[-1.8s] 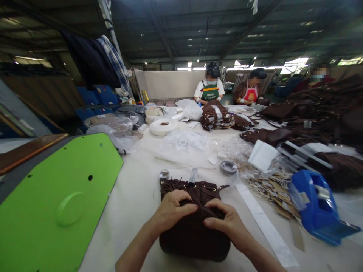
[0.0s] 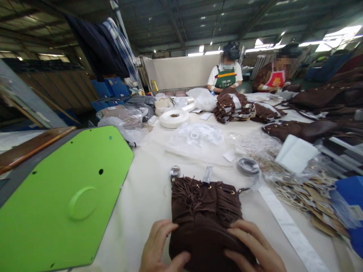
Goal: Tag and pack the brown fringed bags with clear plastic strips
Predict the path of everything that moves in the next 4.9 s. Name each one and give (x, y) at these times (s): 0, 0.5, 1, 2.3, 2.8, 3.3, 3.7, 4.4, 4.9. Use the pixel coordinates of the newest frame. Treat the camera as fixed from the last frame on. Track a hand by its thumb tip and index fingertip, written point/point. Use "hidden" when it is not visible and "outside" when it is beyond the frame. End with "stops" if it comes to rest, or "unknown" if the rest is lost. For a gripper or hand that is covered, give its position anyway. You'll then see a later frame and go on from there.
brown fringed bag: (205, 225) (209, 195) (215, 193) (194, 195) (197, 195) (198, 193) (197, 193) (197, 194) (203, 196)
left hand: (184, 249)/(177, 227) (178, 204)/(180, 204) (202, 213)/(187, 201) (190, 205)/(183, 207) (186, 208)/(181, 201) (185, 206)/(180, 200) (176, 201)/(171, 195) (198, 226)/(202, 212) (211, 236)/(211, 226)
right hand: (230, 245)/(228, 230) (218, 190)/(219, 188) (218, 189)/(218, 189) (234, 217)/(235, 210) (231, 203)/(228, 195) (220, 232)/(223, 225) (206, 226)/(207, 219) (213, 238)/(211, 238) (232, 236)/(217, 230)

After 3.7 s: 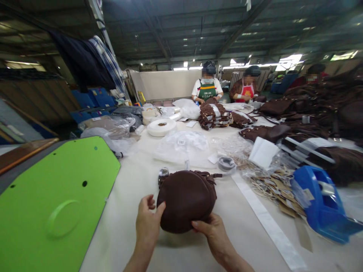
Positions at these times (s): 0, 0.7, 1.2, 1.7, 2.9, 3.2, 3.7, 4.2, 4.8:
brown fringed bag: (187, 199) (184, 198) (188, 199) (194, 204) (202, 213) (202, 213) (199, 213) (199, 212) (197, 216)
left hand: (164, 204)/(159, 200) (183, 222)/(188, 210) (195, 229)/(196, 221) (201, 233)/(206, 231) (187, 236)/(185, 226) (188, 233)/(186, 226) unknown
right hand: (192, 223)/(193, 218) (197, 231)/(196, 233) (212, 226)/(201, 224) (221, 221)/(224, 209) (229, 210)/(229, 204) (231, 214)/(228, 204) (231, 222)/(221, 208) (231, 219)/(222, 208) (223, 216)/(216, 205)

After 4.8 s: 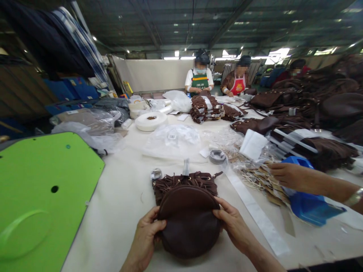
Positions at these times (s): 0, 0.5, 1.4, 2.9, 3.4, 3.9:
left hand: (167, 223)/(168, 208) (163, 229)/(163, 227) (158, 219)/(157, 223) (201, 241)/(204, 220) (192, 241)/(193, 222) (165, 256)/(159, 233)
right hand: (213, 211)/(207, 200) (214, 223)/(213, 223) (215, 206)/(215, 211) (219, 221)/(211, 217) (190, 232)/(187, 207) (181, 224)/(179, 203)

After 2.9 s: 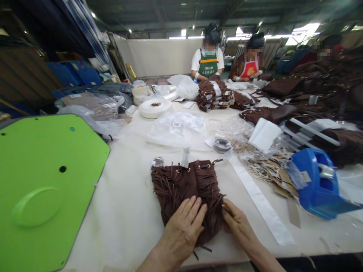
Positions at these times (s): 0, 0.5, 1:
left hand: (204, 225)/(208, 207) (195, 225)/(197, 207) (169, 235)/(164, 215)
right hand: (223, 209)/(215, 205) (193, 216)/(192, 194) (185, 209)/(184, 189)

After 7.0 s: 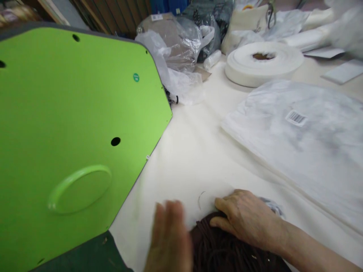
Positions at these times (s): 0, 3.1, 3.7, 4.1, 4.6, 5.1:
brown fringed bag: (227, 253) (215, 241) (230, 251) outside outside outside
left hand: (195, 237)/(195, 212) (201, 248)/(209, 234) (202, 253)/(211, 231) (206, 263)/(212, 234) outside outside
right hand: (212, 219)/(221, 215) (204, 214)/(209, 221) (209, 200)/(220, 203) unknown

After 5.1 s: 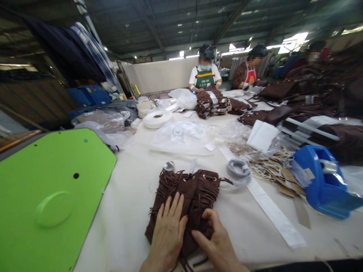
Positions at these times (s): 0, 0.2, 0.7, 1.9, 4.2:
brown fringed bag: (184, 210) (182, 211) (174, 209) (181, 210) (185, 189)
left hand: (181, 216)/(183, 197) (183, 215)/(183, 197) (177, 213)/(176, 195) (177, 210)/(179, 194) (196, 158)/(192, 159)
right hand: (198, 230)/(201, 221) (211, 185)/(212, 180) (182, 162)/(187, 165) (199, 216)/(200, 209) (200, 211)/(195, 210)

